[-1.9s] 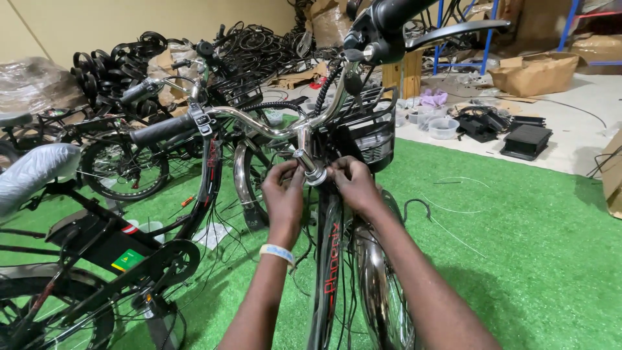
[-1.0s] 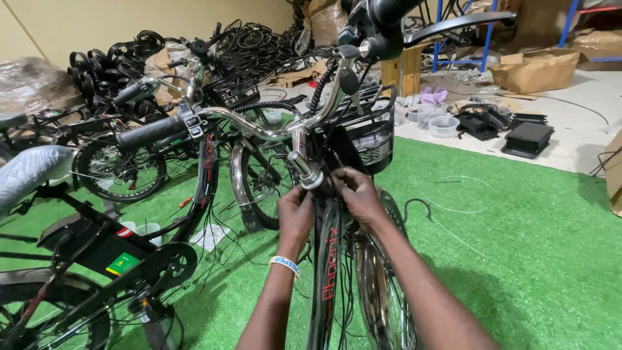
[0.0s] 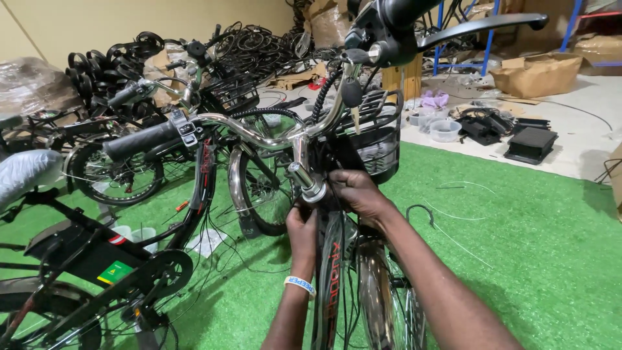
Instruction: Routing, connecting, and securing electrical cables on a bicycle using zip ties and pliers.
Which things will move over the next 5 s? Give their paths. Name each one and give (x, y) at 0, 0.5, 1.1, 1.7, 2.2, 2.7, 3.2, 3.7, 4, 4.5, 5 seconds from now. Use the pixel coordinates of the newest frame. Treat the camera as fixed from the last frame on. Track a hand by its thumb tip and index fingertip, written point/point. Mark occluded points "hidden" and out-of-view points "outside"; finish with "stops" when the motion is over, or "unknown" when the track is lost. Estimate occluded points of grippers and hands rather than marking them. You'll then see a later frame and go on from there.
thin black cable: (327, 194) (318, 212) (302, 224) (307, 286) (286, 242) (299, 216) (303, 215) (307, 273) (313, 286) (321, 246) (303, 210)
left hand: (316, 212)/(315, 204) (315, 218)/(320, 215) (293, 264)/(300, 256) outside (285, 346)/(293, 336) (302, 226)/(310, 220) (315, 231)/(319, 231) (294, 330)/(299, 328) outside (305, 342)/(305, 342) (296, 208)/(296, 194)
right hand: (325, 187)/(323, 179) (334, 188)/(319, 183) (347, 201)/(344, 199) (312, 250)/(314, 239) (277, 260)/(295, 234) (307, 247)/(316, 232) (314, 256)/(315, 248) (313, 257)/(316, 245) (282, 272)/(303, 246) (304, 200)/(316, 180) (319, 177)/(328, 162)

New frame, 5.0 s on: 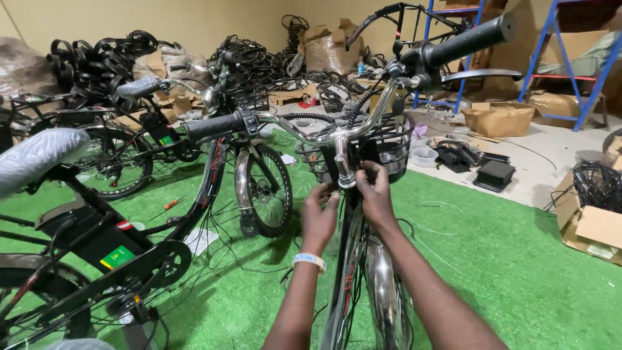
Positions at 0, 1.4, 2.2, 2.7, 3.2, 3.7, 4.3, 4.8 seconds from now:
thin black cable: (340, 199) (333, 222) (314, 264) (377, 205) (377, 197) (421, 177) (398, 202) (431, 255)
left hand: (335, 197)/(334, 187) (334, 242)/(340, 241) (298, 309)/(303, 311) (361, 263)/(341, 259) (358, 264)/(337, 262) (358, 264)/(334, 262) (362, 287)/(345, 269) (365, 287)/(346, 267)
right hand: (359, 172)/(362, 163) (373, 214)/(379, 207) (360, 249)/(395, 229) (378, 211)/(382, 197) (375, 207)/(376, 205) (429, 185)/(425, 179) (375, 229)/(383, 211) (449, 272)/(443, 285)

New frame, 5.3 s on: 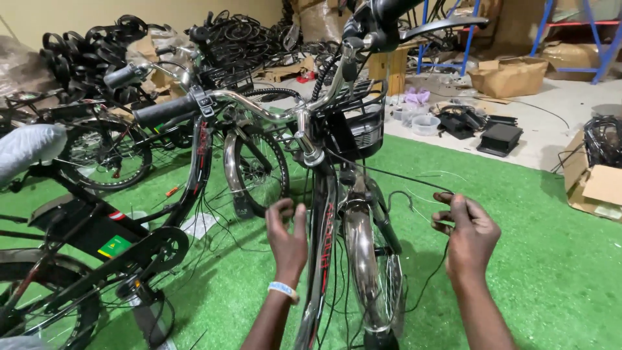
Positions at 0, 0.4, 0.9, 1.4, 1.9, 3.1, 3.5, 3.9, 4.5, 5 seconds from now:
thin black cable: (418, 181) (370, 183) (350, 147) (328, 156) (325, 153) (325, 155) (325, 151) (326, 149) (328, 152) (331, 157)
left hand: (301, 207)/(293, 202) (298, 155)/(303, 149) (291, 142)/(287, 136) (294, 98)/(304, 94) (297, 96)/(302, 92) (291, 134)/(289, 133) (300, 145)/(302, 139) (303, 140)/(306, 134) (298, 142)/(300, 127) (299, 148)/(301, 127)
right hand: (458, 199)/(444, 198) (399, 186)/(408, 173) (366, 139)/(361, 152) (336, 160)/(332, 160) (329, 157)/(324, 154) (325, 155)/(320, 149) (328, 154)/(324, 150) (324, 154)/(321, 148) (324, 154)/(321, 146) (338, 163)/(331, 160)

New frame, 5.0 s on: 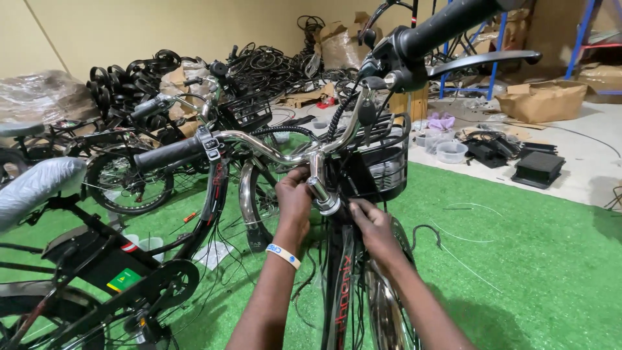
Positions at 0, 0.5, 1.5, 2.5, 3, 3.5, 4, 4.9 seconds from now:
thin black cable: (348, 202) (356, 214) (355, 210) (356, 214) (354, 211) (354, 213) (355, 218) (361, 239)
left hand: (312, 191)/(314, 168) (320, 191)/(318, 175) (315, 192)/(324, 177) (311, 189)/(317, 179) (328, 198)/(322, 186) (322, 199)/(319, 185) (316, 209)/(321, 197) (320, 253)/(337, 268)
right hand: (356, 210)/(348, 204) (364, 213)/(357, 213) (359, 218)/(356, 213) (363, 212)/(357, 216) (351, 209)/(355, 218) (355, 212)/(355, 223) (358, 216)/(361, 224) (361, 249)/(365, 244)

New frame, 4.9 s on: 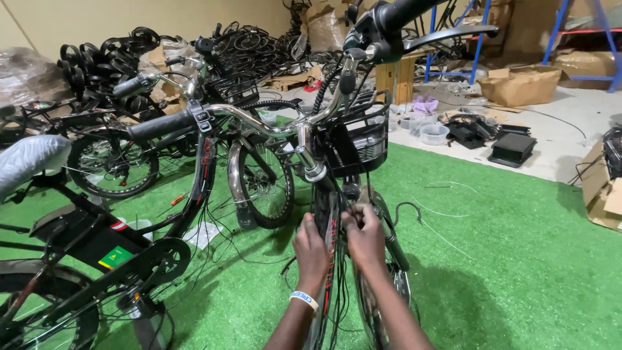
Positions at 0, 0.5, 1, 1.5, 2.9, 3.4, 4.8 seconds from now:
thin black cable: (346, 204) (353, 197) (345, 211) (332, 163) (330, 162) (331, 160) (335, 163)
left hand: (308, 217)/(324, 231) (307, 219)/(319, 218) (305, 221)/(323, 222) (312, 200)/(319, 196) (317, 173)/(315, 162) (315, 172)/(315, 160) (303, 188)/(303, 176)
right hand: (346, 213)/(350, 209) (362, 211)/(360, 216) (354, 226)/(346, 230) (335, 168)/(331, 158) (332, 164)/(331, 165) (333, 164)/(329, 160) (344, 164)/(344, 155)

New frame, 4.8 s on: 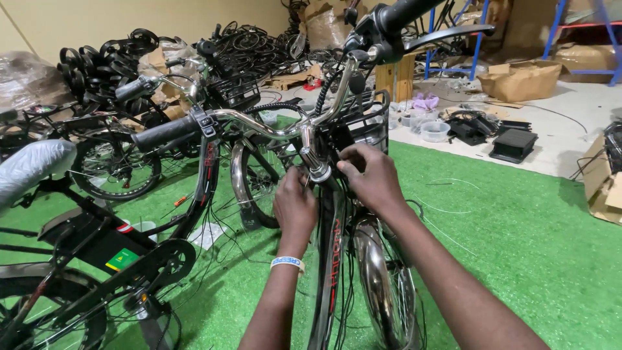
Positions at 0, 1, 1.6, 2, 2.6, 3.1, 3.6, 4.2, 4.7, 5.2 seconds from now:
thin black cable: (333, 165) (293, 193) (253, 214) (196, 231) (251, 237) (328, 163) stops
left hand: (303, 191)/(303, 179) (275, 157)/(281, 162) (247, 236)/(256, 235) (88, 216)/(107, 212) (204, 256)/(230, 245) (303, 180)/(304, 161) (317, 174)/(316, 165) (316, 173)/(312, 161) (320, 174)/(317, 162) (311, 177)/(314, 168)
right hand: (341, 167)/(341, 158) (306, 218)/(301, 206) (253, 182)/(244, 191) (263, 263)/(260, 261) (273, 245)/(274, 239) (338, 168)/(333, 159) (332, 166)/(329, 160) (330, 166)/(329, 158) (332, 162)/(331, 154) (329, 167)/(329, 161)

